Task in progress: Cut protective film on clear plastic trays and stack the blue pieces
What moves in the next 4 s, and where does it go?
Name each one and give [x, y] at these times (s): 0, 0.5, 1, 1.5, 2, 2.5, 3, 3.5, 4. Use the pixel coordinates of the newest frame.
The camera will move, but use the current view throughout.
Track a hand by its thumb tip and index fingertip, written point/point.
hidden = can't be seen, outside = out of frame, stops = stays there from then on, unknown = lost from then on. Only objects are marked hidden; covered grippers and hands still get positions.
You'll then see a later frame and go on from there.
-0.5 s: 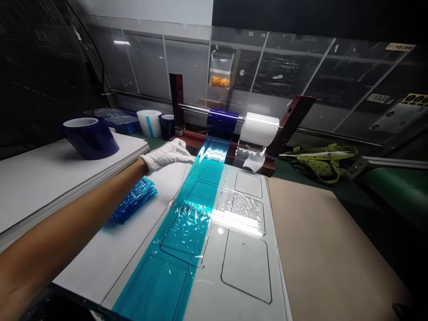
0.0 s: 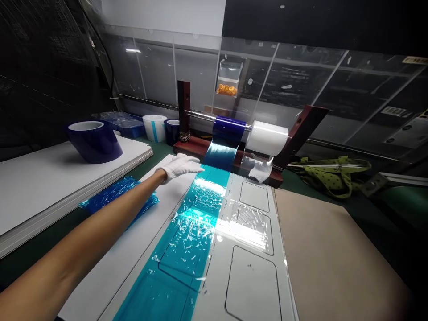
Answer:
slim metal craft knife: hidden [223, 308] [187, 268] [221, 285] [251, 307] [219, 224] [210, 213] [238, 223] [253, 233]
left hand: [203, 170]/[199, 163] [137, 280]/[147, 267] [129, 291]/[138, 267] [129, 288]/[137, 266] unknown

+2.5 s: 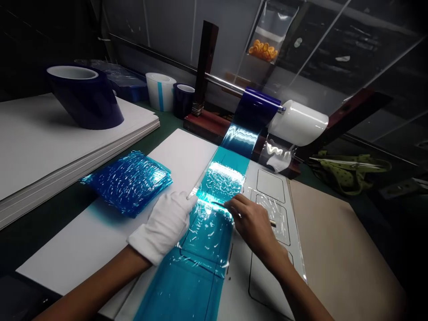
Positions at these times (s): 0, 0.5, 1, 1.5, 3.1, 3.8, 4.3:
slim metal craft knife: [244, 214] [231, 201] [262, 214] [279, 226] outside [262, 272] [255, 266]
blue film piece: [184, 294] [184, 294] [184, 294] [184, 294] [172, 314] [208, 229] hidden
left hand: [187, 203]/[195, 205] [186, 202]/[196, 201] [188, 203]/[200, 196] [176, 249]/[177, 228] [131, 320]/[139, 276] [203, 216]/[195, 204] unknown
right hand: [232, 207]/[224, 208] [223, 196]/[215, 199] [248, 209]/[240, 213] [267, 220]/[259, 224] outside [266, 273]/[258, 267] [257, 265]/[248, 261]

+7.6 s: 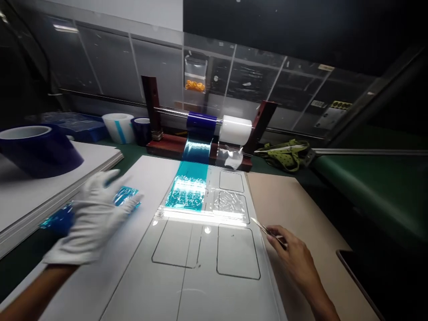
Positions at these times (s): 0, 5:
right hand: [268, 236]/[266, 235] outside

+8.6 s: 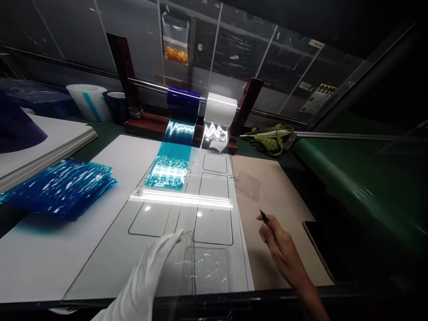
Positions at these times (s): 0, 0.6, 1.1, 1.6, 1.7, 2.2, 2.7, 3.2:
slim metal craft knife: [266, 221] outside outside outside outside outside outside [276, 245]
clear plastic tray: [179, 272] outside outside outside outside outside [197, 303] outside
left hand: [185, 278]/[181, 246] outside/[224, 280] outside/[263, 307] outside/[266, 301] outside/[262, 295] outside/[243, 283] [194, 318]/[182, 238] [127, 304]/[230, 302]
right hand: [261, 225]/[254, 225] outside unknown

